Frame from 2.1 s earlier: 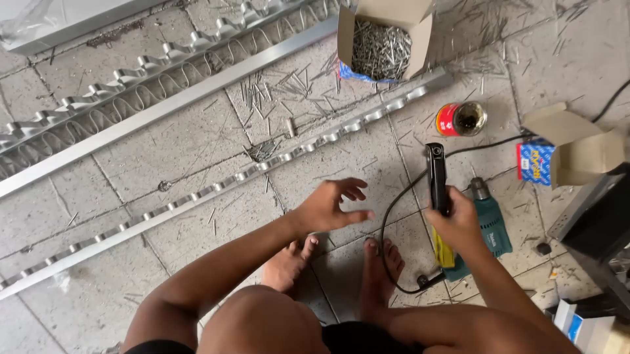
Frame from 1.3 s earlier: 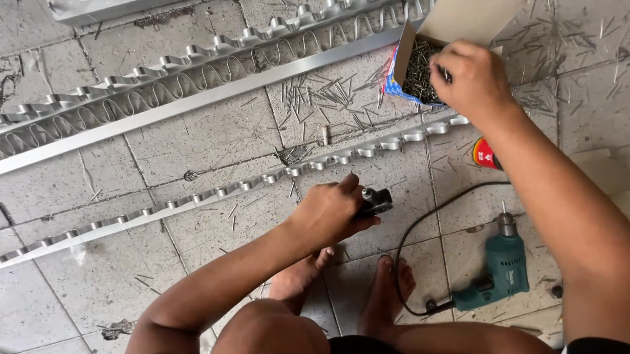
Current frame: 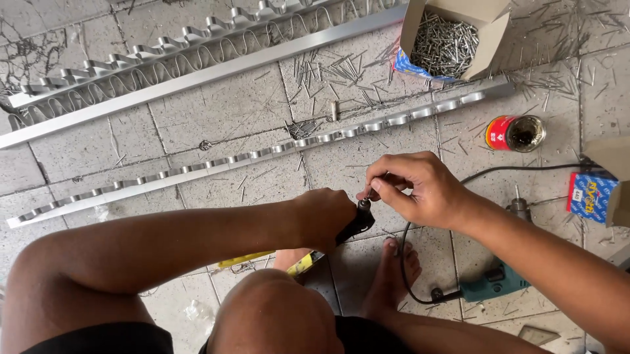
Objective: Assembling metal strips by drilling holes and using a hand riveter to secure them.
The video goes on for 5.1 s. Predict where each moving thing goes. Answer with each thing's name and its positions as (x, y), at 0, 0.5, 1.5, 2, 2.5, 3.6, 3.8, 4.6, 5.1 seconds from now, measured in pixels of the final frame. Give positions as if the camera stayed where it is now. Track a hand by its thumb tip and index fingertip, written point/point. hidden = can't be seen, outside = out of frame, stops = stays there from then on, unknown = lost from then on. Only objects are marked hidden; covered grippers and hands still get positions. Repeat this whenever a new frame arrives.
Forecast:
hand riveter with yellow grips: (349, 226) (357, 201) (389, 178) (387, 173) (379, 172) (387, 169) (384, 167) (397, 167) (449, 226)
small silver blind rivet: (366, 200) (378, 166) hidden hidden hidden hidden hidden hidden hidden
left hand: (332, 243)/(333, 228) (347, 209)/(345, 198) (393, 148)/(394, 163) (382, 141)/(392, 158) (357, 132)/(378, 157) (355, 129)/(381, 155) (356, 129)/(381, 155) (383, 126)/(389, 152) (434, 240)/(429, 229)
right hand: (376, 179)/(366, 188) (390, 188)/(381, 153) (382, 208)/(398, 212) (384, 210)/(406, 211) (383, 220)/(409, 207) (387, 211)/(416, 194) (392, 199)/(402, 197) (399, 195)/(409, 191) (453, 241)/(452, 236)

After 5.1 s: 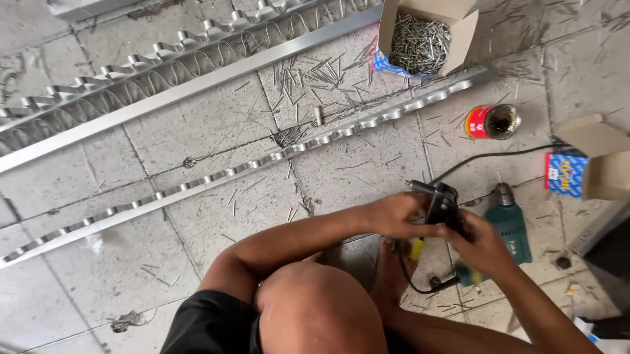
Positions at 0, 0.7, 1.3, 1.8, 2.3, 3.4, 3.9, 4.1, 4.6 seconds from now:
hand riveter with yellow grips: (443, 218) (430, 213) stops
teal electric drill: (506, 234) (506, 234) (562, 248) (410, 167) (388, 161) (377, 159) (357, 161) (346, 158) (337, 150)
narrow aluminium strip with wavy band: (258, 163) (289, 158) (270, 155) (252, 155) (253, 156) (257, 158) stops
left hand: (434, 235)/(425, 224) (316, 145)/(308, 131) (329, 144)/(327, 132) (328, 145)/(332, 132) stops
right hand: (447, 232)/(445, 227) (504, 265)/(494, 262) (554, 282)/(570, 258) (459, 207)/(447, 152) (444, 197)/(429, 148) (446, 201)/(430, 151) (443, 207)/(401, 152) (441, 204)/(388, 153) (437, 197)/(389, 147)

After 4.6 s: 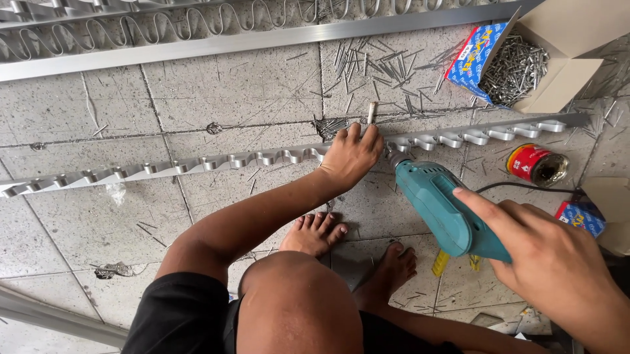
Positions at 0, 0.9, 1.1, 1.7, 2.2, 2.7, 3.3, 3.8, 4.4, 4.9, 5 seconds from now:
hand riveter with yellow grips: (443, 260) (443, 260) (443, 260) (443, 260) (480, 237) (504, 256) (398, 232) (402, 239) (425, 238) (415, 230) (441, 217)
teal electric drill: (441, 208) (482, 214) (558, 244) (507, 244) (521, 258) stops
narrow aluminium strip with wavy band: (295, 155) (297, 152) (296, 149) (340, 144) stops
small silver blind rivet: hidden hidden hidden hidden hidden hidden hidden hidden (468, 237) (422, 175) hidden
left hand: (363, 146)/(375, 131) (365, 143)/(376, 128) (365, 141)/(371, 125) (391, 215)/(407, 204) (400, 215)/(413, 201) (450, 275)/(436, 220) (385, 242)/(373, 220) (401, 238)/(381, 218) (414, 233)/(396, 210) (413, 224)/(395, 203) (447, 196)/(412, 183)
right hand: (501, 255)/(466, 188) (512, 251)/(505, 188) (560, 281)/(592, 245) (494, 260)/(493, 255) (469, 240)/(484, 228) (497, 249)/(495, 250) (496, 56)/(496, 54) (502, 37)/(510, 32) (464, 229)/(461, 214) (455, 229)/(444, 182) (440, 231)/(445, 158)

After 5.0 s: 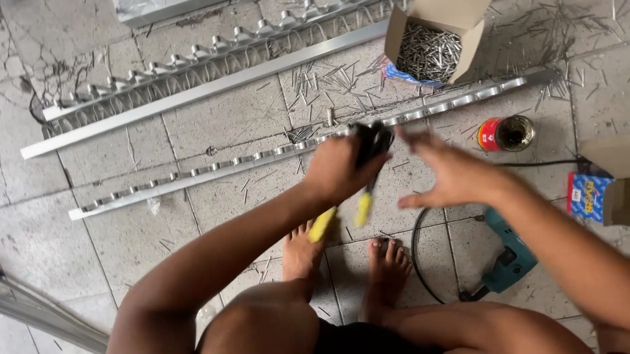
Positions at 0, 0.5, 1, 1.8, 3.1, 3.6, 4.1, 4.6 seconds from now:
hand riveter with yellow grips: (363, 165) (407, 160) (406, 178) (407, 162) (410, 175) (410, 170) (451, 212) (440, 186)
narrow aluminium strip with wavy band: (307, 146) (307, 146) (307, 146) (307, 146) (307, 146) (307, 146) (307, 146) (337, 142)
left hand: (385, 159)/(363, 158) (414, 138)/(408, 151) (372, 181)/(361, 147) (381, 125)/(418, 141) (372, 132)/(408, 153) (374, 132)/(412, 154) (451, 221)/(433, 197) (343, 156)/(342, 134)
right hand: (403, 200)/(398, 140) (380, 228)/(382, 196) (412, 209)/(416, 219) (418, 197)/(435, 199) (429, 222)/(440, 225) (425, 203)/(437, 206) (450, 216)/(452, 228) (449, 206)/(464, 190)

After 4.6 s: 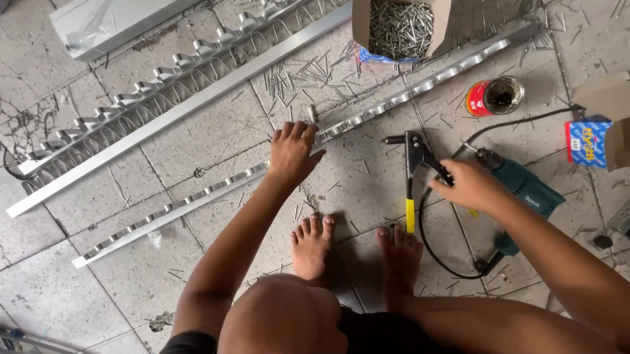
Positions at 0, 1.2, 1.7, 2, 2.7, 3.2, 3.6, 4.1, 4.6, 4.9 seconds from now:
hand riveter with yellow grips: (421, 167) (346, 190) (346, 190) (346, 190) (346, 190) (346, 190) (346, 190) (346, 190) (346, 190) (425, 162)
teal electric drill: (525, 192) (446, 185) (394, 175) (390, 173) (360, 177) (354, 179) (353, 172) (523, 186) (511, 191) (515, 193)
narrow aluminium strip with wavy band: (310, 142) (300, 169) (298, 171) (297, 172) (293, 175) (291, 175) (290, 173) (302, 157) (307, 132) (307, 132)
left hand: (320, 154)/(314, 132) (329, 154)/(331, 140) (328, 153)/(333, 139) (329, 152)/(333, 141) (328, 155)/(332, 144) (328, 155)/(333, 144) (325, 156)/(334, 141) (320, 147)/(320, 133) (347, 160)/(346, 132) (350, 176)/(352, 161)
right hand: (433, 186)/(445, 167) (488, 220)/(492, 167) (439, 204)/(426, 156) (436, 206)/(420, 155) (428, 206)/(373, 157) (420, 199)/(365, 156) (411, 181)/(361, 141) (542, 229)/(550, 190) (507, 210)/(518, 218) (440, 189)/(450, 161)

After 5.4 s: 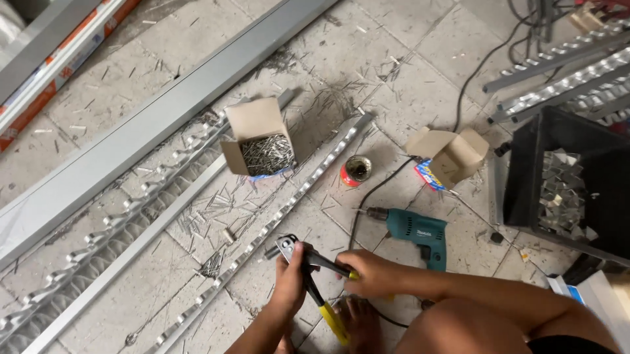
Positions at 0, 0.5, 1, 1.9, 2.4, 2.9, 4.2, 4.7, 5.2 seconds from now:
hand riveter with yellow grips: (311, 270) (257, 291) (263, 300) (277, 293) (275, 292) (232, 285) (200, 286) (235, 274) (244, 263)
left hand: (297, 245)/(305, 251) (271, 287)/(259, 277) (292, 317)/(279, 296) (302, 306)/(287, 292) (301, 308)/(286, 289) (302, 272)/(283, 263) (293, 235)/(317, 241) (293, 230)/(314, 237) (288, 216)/(304, 228)
right hand: (350, 284)/(343, 279) (280, 174)/(274, 173) (265, 153)/(266, 155) (248, 259)/(257, 259) (248, 254)/(260, 256) (271, 253)/(272, 237) (347, 266)/(357, 245) (354, 281)/(359, 264) (354, 277)/(374, 265)

